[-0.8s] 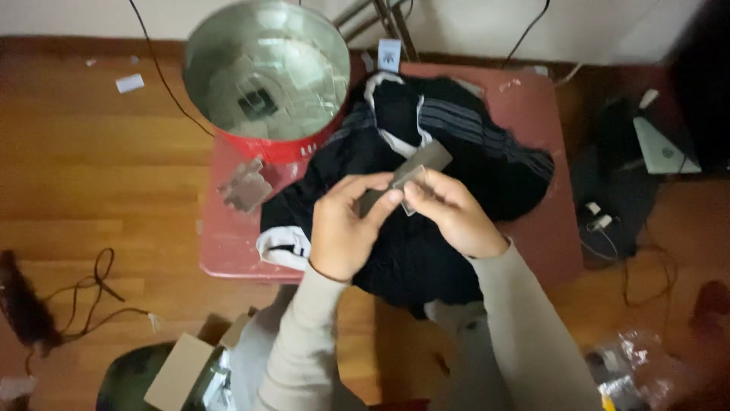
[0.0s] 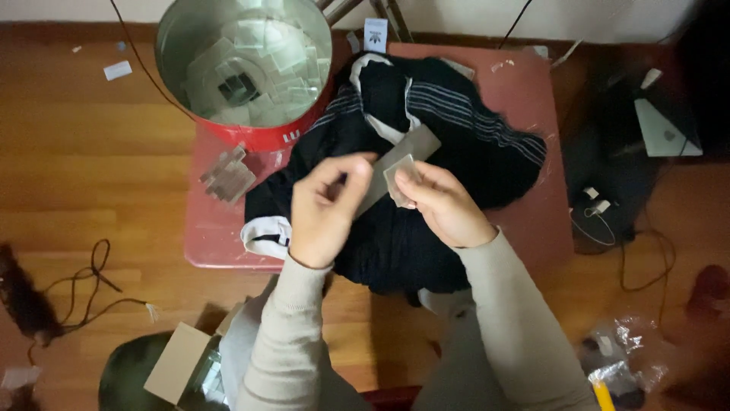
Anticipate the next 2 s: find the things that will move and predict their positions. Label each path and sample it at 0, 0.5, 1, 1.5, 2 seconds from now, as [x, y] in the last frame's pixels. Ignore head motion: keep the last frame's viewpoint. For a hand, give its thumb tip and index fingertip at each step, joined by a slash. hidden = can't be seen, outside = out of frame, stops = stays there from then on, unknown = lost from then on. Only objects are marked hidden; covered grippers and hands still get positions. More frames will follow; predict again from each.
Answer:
small clear glass square: [400, 183] [376, 166] [393, 165] [388, 166] [398, 165]
left hand: [367, 168]/[371, 161] [357, 163]/[358, 155] [373, 174]/[369, 158] [385, 178]/[381, 146] [379, 174]/[379, 152]
right hand: [397, 177]/[388, 183] [379, 181]/[390, 143] [375, 183]/[400, 144] [383, 183]/[402, 153] [379, 177]/[410, 154]

